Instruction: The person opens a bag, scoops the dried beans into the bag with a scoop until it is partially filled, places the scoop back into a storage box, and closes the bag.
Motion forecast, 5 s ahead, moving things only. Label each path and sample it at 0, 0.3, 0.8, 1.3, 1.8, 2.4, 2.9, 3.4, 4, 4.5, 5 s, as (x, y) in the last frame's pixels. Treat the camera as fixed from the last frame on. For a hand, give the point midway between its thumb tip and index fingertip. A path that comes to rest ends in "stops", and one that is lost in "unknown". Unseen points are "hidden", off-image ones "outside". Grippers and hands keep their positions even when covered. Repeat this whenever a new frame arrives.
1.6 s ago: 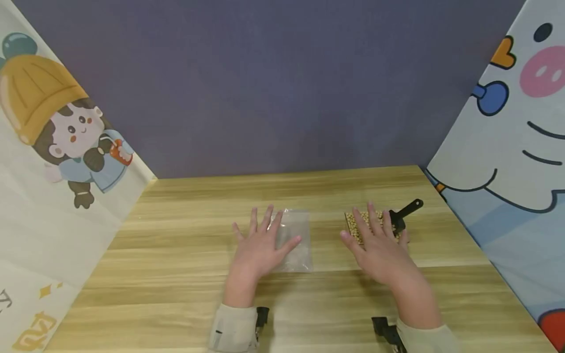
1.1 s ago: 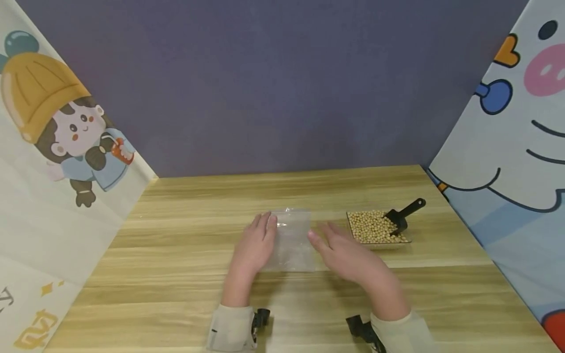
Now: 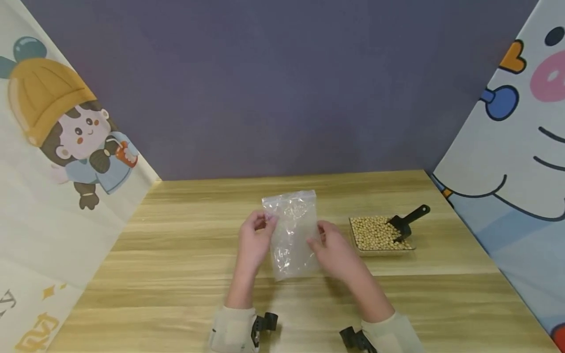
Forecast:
clear plastic zip bag: (293, 234) (305, 222) (312, 229) (315, 228) (317, 234) (322, 238) (319, 272) (314, 265) (328, 261) (309, 261) (310, 264)
left hand: (278, 219) (287, 225) (292, 236) (319, 240) (315, 242) (322, 246) (317, 248) (297, 243) (327, 264) (298, 249) (287, 241)
right hand: (316, 231) (326, 223) (332, 226) (320, 240) (315, 251) (321, 249) (326, 248) (325, 244) (332, 232) (313, 273) (326, 269)

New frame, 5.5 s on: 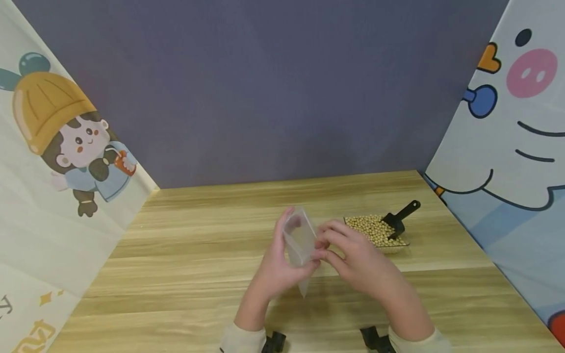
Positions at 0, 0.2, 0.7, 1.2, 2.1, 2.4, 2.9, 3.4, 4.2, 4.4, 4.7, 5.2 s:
clear plastic zip bag: (301, 247) (302, 247) (301, 251) (303, 252) (299, 250) (299, 250) (299, 248) (297, 228) (304, 226) (307, 227) (311, 229) (312, 231)
black plastic scoop: (398, 220) (398, 220) (398, 220) (398, 220) (396, 220) (398, 220) (405, 218) (396, 226) (394, 225) (394, 219) (382, 198) (346, 200)
left hand: (309, 236) (310, 239) (312, 241) (319, 243) (307, 235) (306, 234) (307, 233) (303, 214) (313, 212) (317, 214) (323, 217) (327, 218)
right hand: (318, 254) (323, 257) (324, 253) (324, 255) (408, 220) (416, 215) (428, 215) (414, 228) (413, 228) (415, 221) (404, 199) (366, 191)

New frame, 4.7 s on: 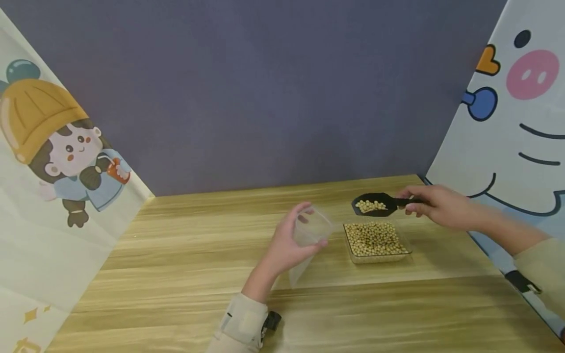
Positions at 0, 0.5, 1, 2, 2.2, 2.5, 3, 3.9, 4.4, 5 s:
clear plastic zip bag: (310, 236) (311, 239) (312, 237) (309, 240) (310, 240) (312, 239) (313, 239) (320, 241) (321, 248) (315, 241)
black plastic scoop: (382, 204) (345, 206) (367, 199) (399, 227) (395, 231) (388, 232) (389, 233) (372, 206) (331, 234) (353, 207)
left hand: (322, 224) (326, 225) (324, 225) (320, 230) (321, 229) (324, 229) (325, 229) (333, 231) (338, 235) (326, 232)
right hand: (405, 204) (366, 196) (390, 189) (421, 223) (414, 230) (403, 233) (408, 234) (394, 201) (349, 232) (378, 203)

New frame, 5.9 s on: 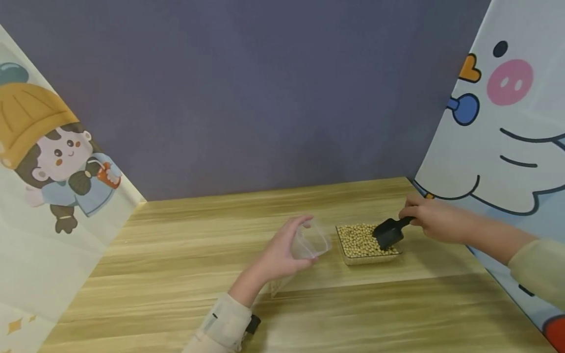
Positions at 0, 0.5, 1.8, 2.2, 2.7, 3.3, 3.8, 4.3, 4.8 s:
black plastic scoop: (391, 231) (386, 236) (384, 234) (384, 218) (351, 203) (327, 210) (370, 202) (399, 221) (388, 228)
right hand: (412, 225) (403, 236) (405, 234) (406, 216) (372, 196) (348, 201) (391, 193) (418, 212) (409, 224)

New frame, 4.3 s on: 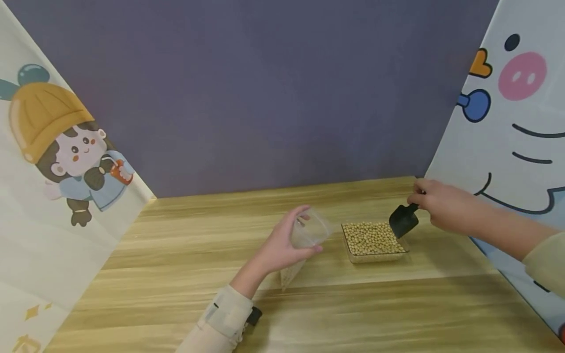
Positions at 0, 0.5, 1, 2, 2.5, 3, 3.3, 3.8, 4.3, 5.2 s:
black plastic scoop: (405, 219) (394, 225) (388, 234) (385, 233) (392, 232) (376, 207) (353, 206) (337, 214) (336, 211) (384, 212)
right hand: (425, 209) (416, 222) (406, 234) (400, 234) (409, 233) (397, 206) (373, 201) (356, 210) (353, 206) (402, 202)

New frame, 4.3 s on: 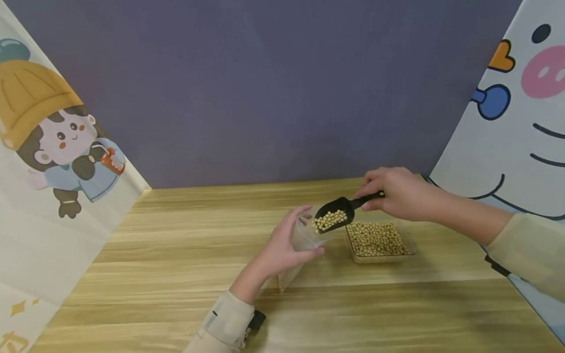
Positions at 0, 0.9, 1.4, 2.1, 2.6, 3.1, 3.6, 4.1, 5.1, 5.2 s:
black plastic scoop: (342, 212) (391, 213) (407, 230) (397, 242) (390, 242) (391, 240) (400, 235) (383, 204) (341, 217) (351, 209)
right hand: (361, 208) (411, 203) (425, 222) (414, 244) (405, 245) (406, 242) (419, 237) (403, 205) (362, 209) (374, 201)

